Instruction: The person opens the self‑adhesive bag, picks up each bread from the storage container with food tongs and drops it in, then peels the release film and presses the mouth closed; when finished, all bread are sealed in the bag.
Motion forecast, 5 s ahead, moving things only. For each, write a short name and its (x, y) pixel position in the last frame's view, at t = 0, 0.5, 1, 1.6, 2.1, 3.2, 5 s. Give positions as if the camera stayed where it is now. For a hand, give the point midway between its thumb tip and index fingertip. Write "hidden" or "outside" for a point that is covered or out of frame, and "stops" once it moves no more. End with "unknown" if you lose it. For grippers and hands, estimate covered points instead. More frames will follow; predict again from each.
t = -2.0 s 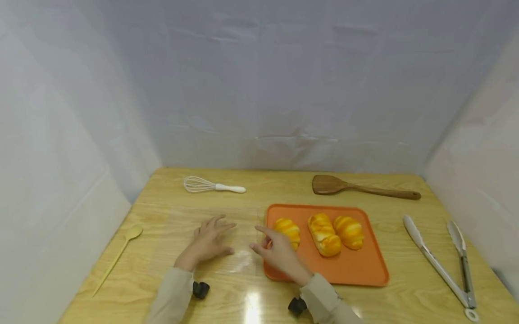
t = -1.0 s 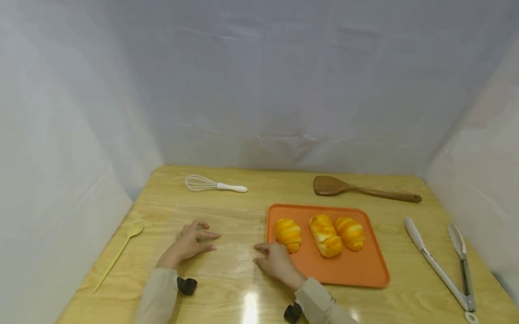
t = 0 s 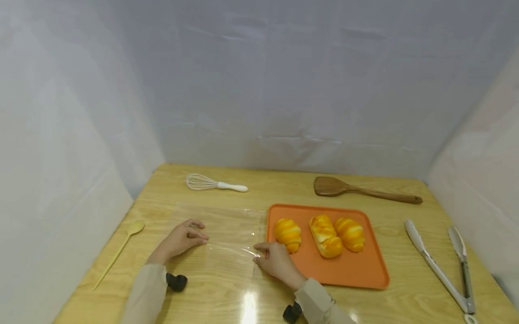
left hand: (203, 237) (199, 231) (197, 226) (198, 234) (195, 228) (186, 226) (193, 217)

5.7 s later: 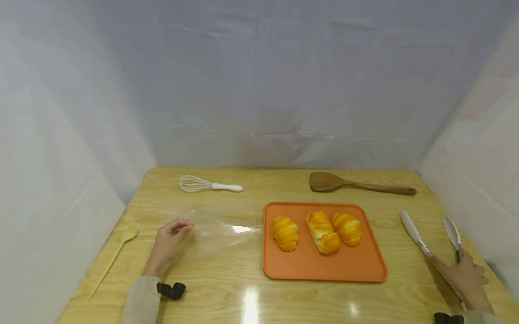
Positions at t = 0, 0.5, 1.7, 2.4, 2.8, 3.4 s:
metal food tongs with white tips: (444, 255) (445, 255) (403, 252) (386, 264) (383, 263) (383, 260)
right hand: (434, 248) (432, 258) (398, 253) (384, 270) (379, 269) (381, 265)

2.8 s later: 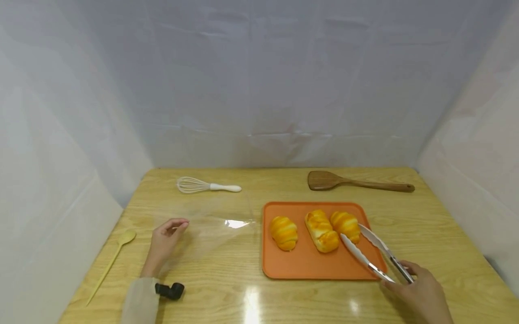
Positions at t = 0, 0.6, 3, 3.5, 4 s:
metal food tongs with white tips: (382, 261) (382, 258) hidden (260, 237) (249, 236)
golden croissant bread: (345, 227) (346, 221) hidden (215, 239) (204, 240)

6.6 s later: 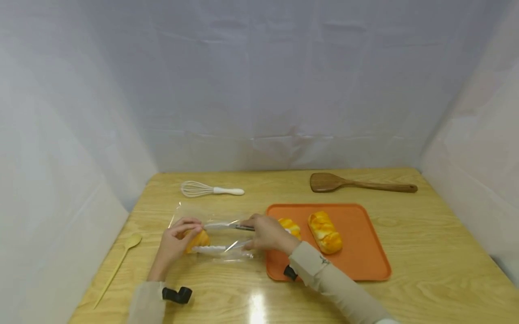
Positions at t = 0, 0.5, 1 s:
metal food tongs with white tips: hidden (240, 233) (255, 232)

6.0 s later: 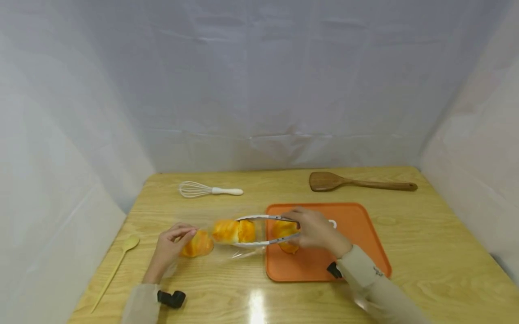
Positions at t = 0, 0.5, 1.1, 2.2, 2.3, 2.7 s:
metal food tongs with white tips: (274, 230) (273, 225) (271, 225) (291, 231) (293, 232) (308, 237)
right hand: (275, 228) (272, 224) (271, 223) (290, 230) (293, 231) (312, 238)

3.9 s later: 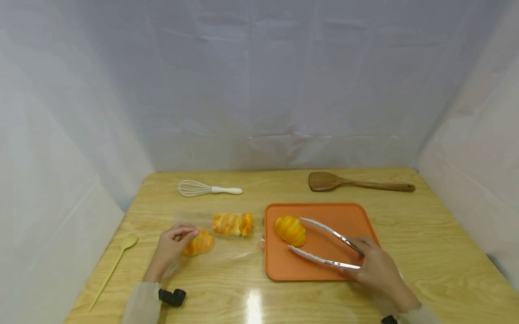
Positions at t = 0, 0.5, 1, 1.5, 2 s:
metal food tongs with white tips: (332, 248) (329, 249) (328, 248) (312, 244) (306, 238)
golden croissant bread: (290, 231) (290, 231) (290, 230) (268, 229) (259, 231)
right hand: (332, 251) (331, 253) (329, 252) (315, 244) (308, 238)

